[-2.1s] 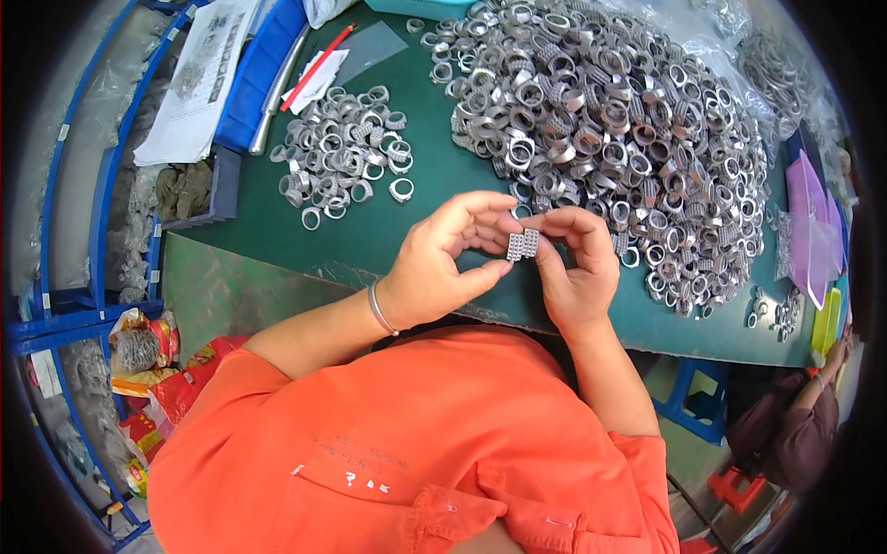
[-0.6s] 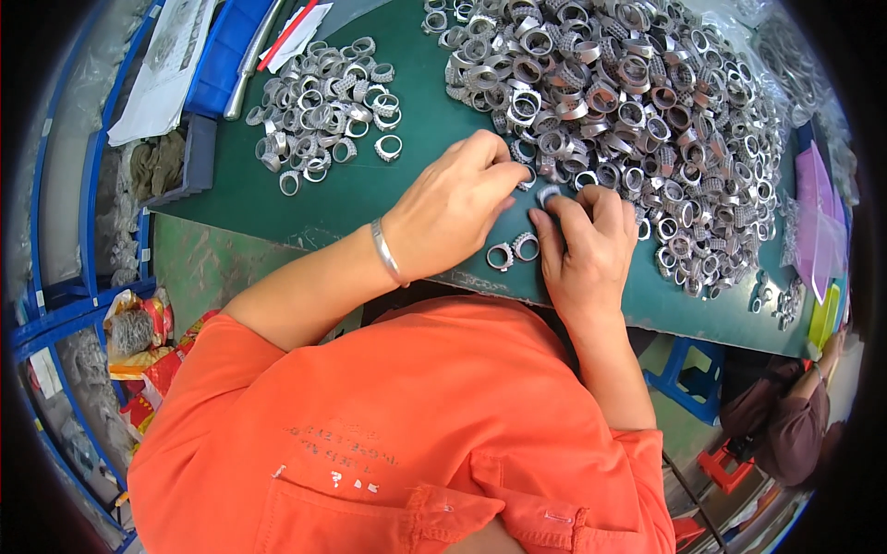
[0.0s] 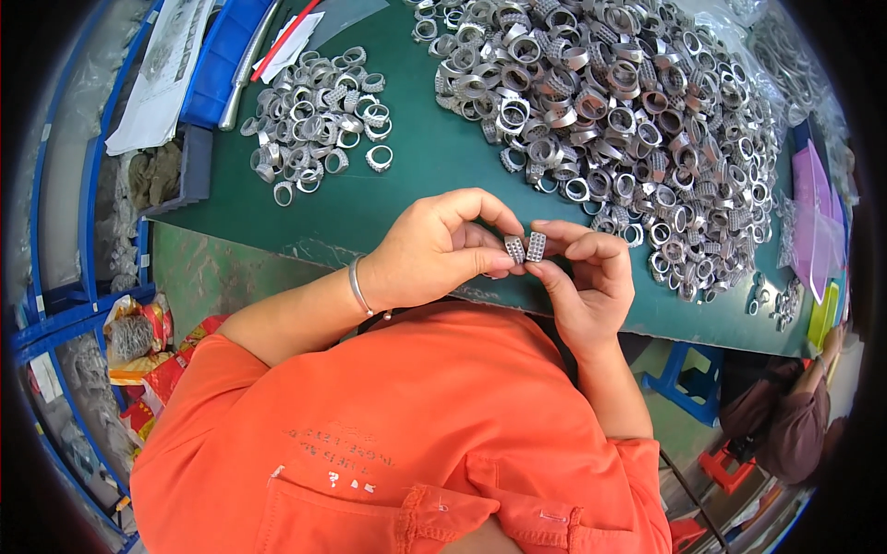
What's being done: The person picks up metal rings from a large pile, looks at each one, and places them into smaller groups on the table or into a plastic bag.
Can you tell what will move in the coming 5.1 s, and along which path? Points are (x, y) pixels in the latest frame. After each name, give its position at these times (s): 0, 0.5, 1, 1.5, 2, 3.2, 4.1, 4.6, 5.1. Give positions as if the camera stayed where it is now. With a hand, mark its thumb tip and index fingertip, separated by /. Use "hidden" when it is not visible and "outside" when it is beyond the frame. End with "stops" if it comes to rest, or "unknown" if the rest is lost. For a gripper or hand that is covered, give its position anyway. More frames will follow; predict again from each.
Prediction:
studded silver ring: (514, 248) (514, 252) (484, 245) stops
studded silver ring: hidden hidden hidden (517, 194) (533, 244) (493, 201) (518, 222) (498, 269) (498, 269)
studded silver ring: hidden hidden (575, 187) (576, 238) (564, 256) (559, 256) (556, 255) (723, 268) (751, 314)
left hand: (501, 258)/(515, 229) (502, 259)/(509, 239) (504, 220)/(519, 195) (505, 191)/(518, 175) (512, 235)/(527, 217) (487, 205)/(503, 187) (509, 213)/(511, 208) (453, 206)/(469, 208) (452, 194)/(467, 198)
right hand: (534, 265)/(568, 250) (531, 266)/(565, 248) (570, 210)/(577, 194) (585, 235)/(586, 216) (564, 249)/(556, 233) (560, 249)/(553, 236) (559, 249)/(550, 236) (726, 270)/(729, 257) (758, 317)/(758, 311)

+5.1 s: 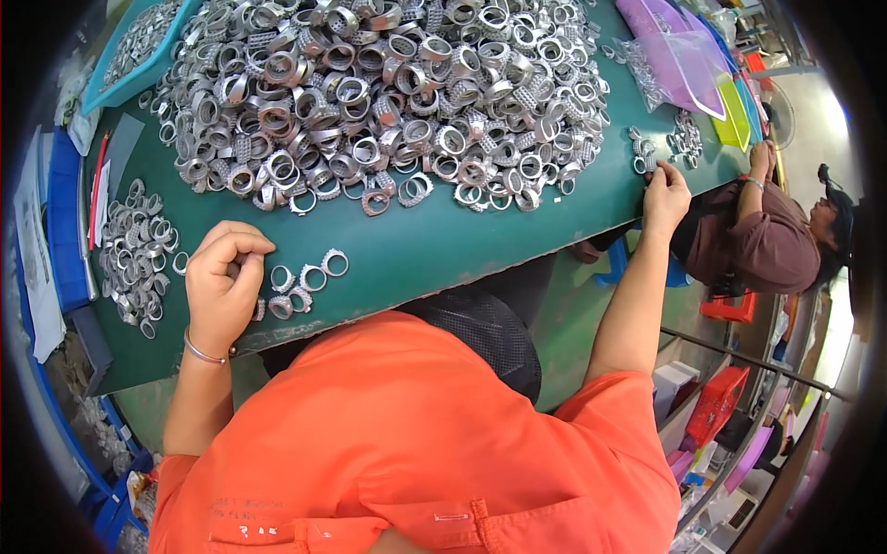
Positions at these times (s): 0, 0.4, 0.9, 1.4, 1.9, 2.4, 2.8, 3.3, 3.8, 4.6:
small clear plastic bag: hidden hidden hidden outside outside outside outside (714, 206) (659, 244) (630, 294)
left hand: (253, 252)/(263, 249) (252, 250)/(264, 245) (258, 248)/(262, 240) (235, 289)/(234, 283) (240, 298)/(238, 293) (242, 308)/(240, 301) (236, 258)/(221, 237) (651, 317)/(656, 310) (681, 349)/(689, 332) (626, 283)/(611, 260)
right hand: (659, 168)/(656, 162) (652, 159)/(658, 151) (604, 70)/(607, 59) outside outside outside unknown

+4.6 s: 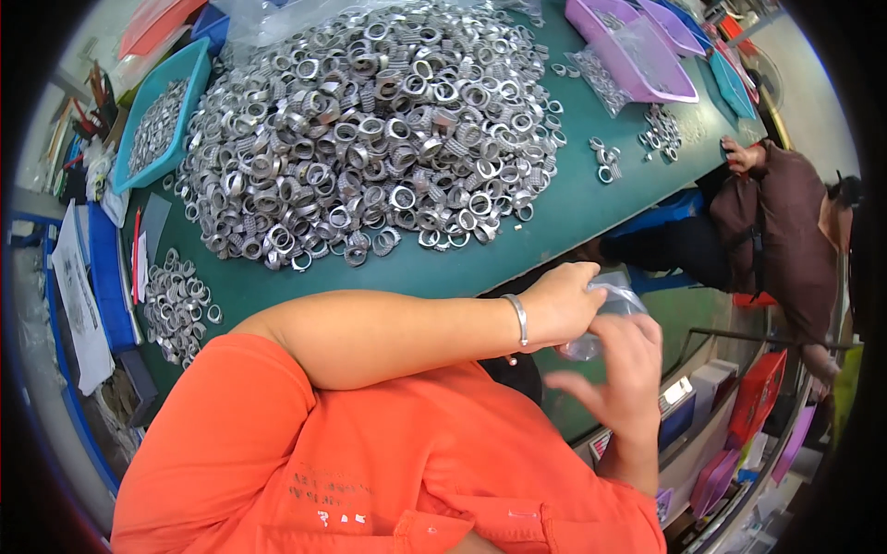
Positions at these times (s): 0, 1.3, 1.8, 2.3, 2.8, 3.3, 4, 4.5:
small clear plastic bag: (610, 305) (581, 289) (578, 278) (582, 249) (585, 245) (586, 243) (627, 120) (636, 117)
small bunch of silver rings: (606, 161) (579, 137) (583, 136) (604, 152) hidden hidden hidden hidden
studded silver ring: hidden hidden hidden (579, 68) (579, 68) (579, 68) (579, 68) (538, 101)
left hand: (606, 294)/(595, 274) (532, 324)/(544, 316) (534, 320)/(539, 309) (544, 298)/(548, 285) (564, 296)/(576, 287) (554, 292)/(564, 276) (356, 186)/(346, 120) (357, 189)/(346, 124)
right hand: (563, 361)/(593, 337) (577, 146)/(584, 140) (580, 143)/(586, 137) (602, 149)/(607, 148) (585, 284)/(583, 259) (587, 287)/(588, 278) (651, 103)/(655, 97) (560, 75)/(558, 74)

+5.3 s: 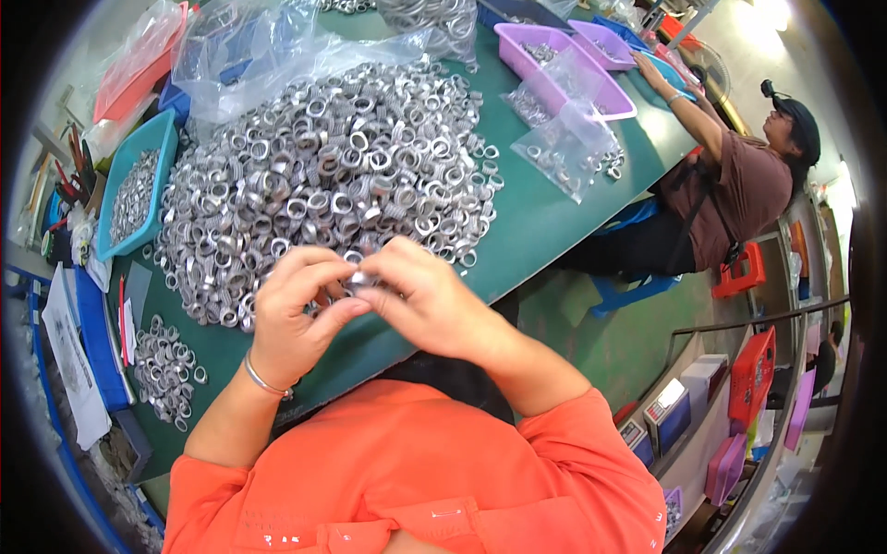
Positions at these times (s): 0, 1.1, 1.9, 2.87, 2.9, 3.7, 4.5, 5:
studded silver ring: (355, 278) (357, 374) (356, 377) (342, 365) (340, 363) hidden hidden hidden
studded silver ring: (366, 280) (379, 364) (363, 374) (349, 362) (347, 361) hidden hidden hidden
studded silver ring: hidden (350, 301) (350, 301) (361, 337) (361, 334) (350, 328) hidden hidden
handful of silver rings: hidden hidden hidden hidden hidden hidden (291, 341) (312, 343)
left hand: (364, 302)/(352, 271) (351, 367)/(350, 363) (356, 369)/(360, 361) (338, 358)/(342, 347) (337, 358)/(341, 347) (326, 320)/(320, 313) (289, 338)/(300, 324) (337, 354)/(321, 325)
right hand: (364, 296)/(367, 275) (375, 361)/(365, 354) (370, 365)/(362, 359) (356, 332)/(350, 332) (355, 331)/(351, 331) (353, 322)/(349, 312) (346, 311)/(340, 304) (347, 331)/(338, 323)

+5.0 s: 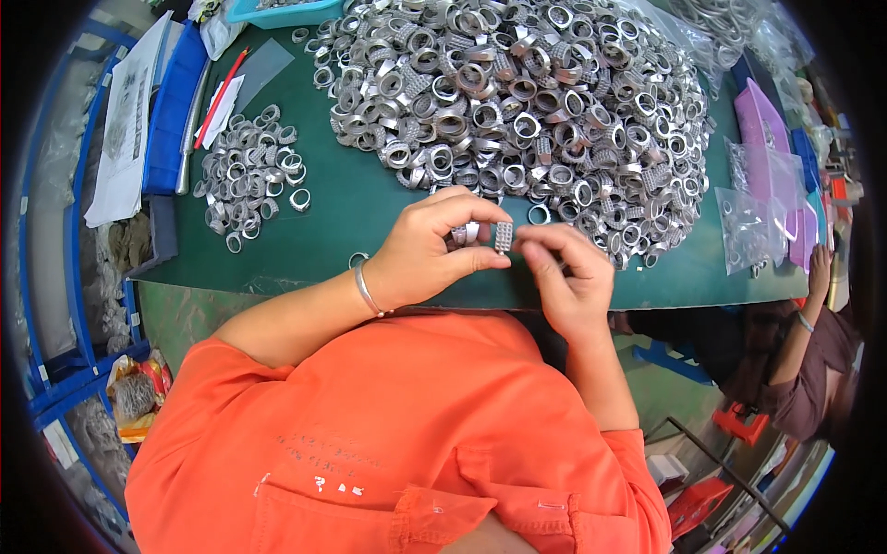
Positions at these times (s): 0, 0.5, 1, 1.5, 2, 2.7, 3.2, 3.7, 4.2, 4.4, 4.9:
handful of silver rings: (478, 234) (472, 222) (491, 241) (489, 229) (495, 241) (486, 240) (479, 253) (298, 158) (266, 157) hidden hidden
studded silver ring: hidden hidden (572, 195) (573, 205) (526, 249) (523, 246) (541, 245) hidden hidden hidden hidden
left hand: (498, 262)/(502, 222) (517, 251)/(518, 197) (514, 257)/(516, 234) (517, 248)/(516, 224) (518, 269)/(521, 238) (502, 258)/(505, 224) (501, 236)/(521, 230) (338, 142)/(343, 147) (268, 148)/(261, 142) (263, 164)/(256, 151) (313, 250)/(245, 159)
right hand: (524, 246)/(522, 233) (538, 230)/(547, 218) (566, 205)/(583, 184) (576, 210)/(590, 195) (534, 249)/(540, 240) (535, 247)/(539, 236) (542, 241)/(547, 220) (497, 235)/(493, 211) (437, 285)/(425, 228) (392, 301)/(357, 247) (284, 221)/(269, 164)

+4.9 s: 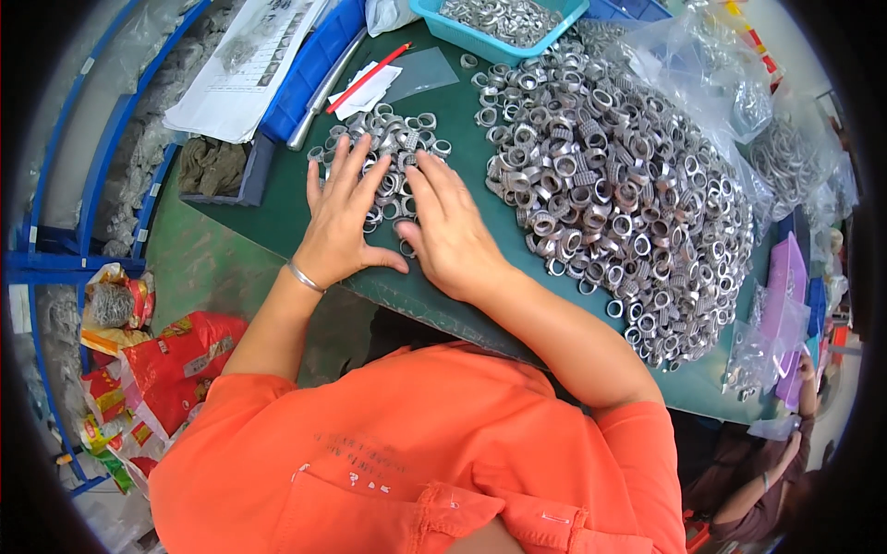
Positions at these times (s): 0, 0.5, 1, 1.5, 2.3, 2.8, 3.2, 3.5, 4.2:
studded silver ring: hidden (510, 156) (514, 175) (519, 247) (478, 283) stops
studded silver ring: hidden (547, 212) (544, 266) (537, 275) (505, 291) stops
studded silver ring: hidden hidden hidden hidden hidden (486, 179) (505, 248) (503, 251) (456, 277)
studded silver ring: hidden hidden hidden hidden (543, 229) (544, 254) (542, 257) (537, 260) (487, 298)
left hand: (411, 267)/(383, 153) (517, 157)/(503, 145) (507, 187)/(516, 161) (506, 262)/(510, 216) (444, 131)/(440, 118) (481, 180)/(492, 168) (501, 243)/(498, 218) (496, 244)/(493, 223) (460, 273)/(467, 272)
right hand: (401, 230)/(412, 171) (559, 215)/(559, 197) (544, 264)/(544, 249) (536, 272)/(540, 263) (554, 237)/(558, 222) (544, 252)/(570, 238) (543, 254)/(567, 242) (540, 258)/(566, 235) (540, 273)/(533, 252)

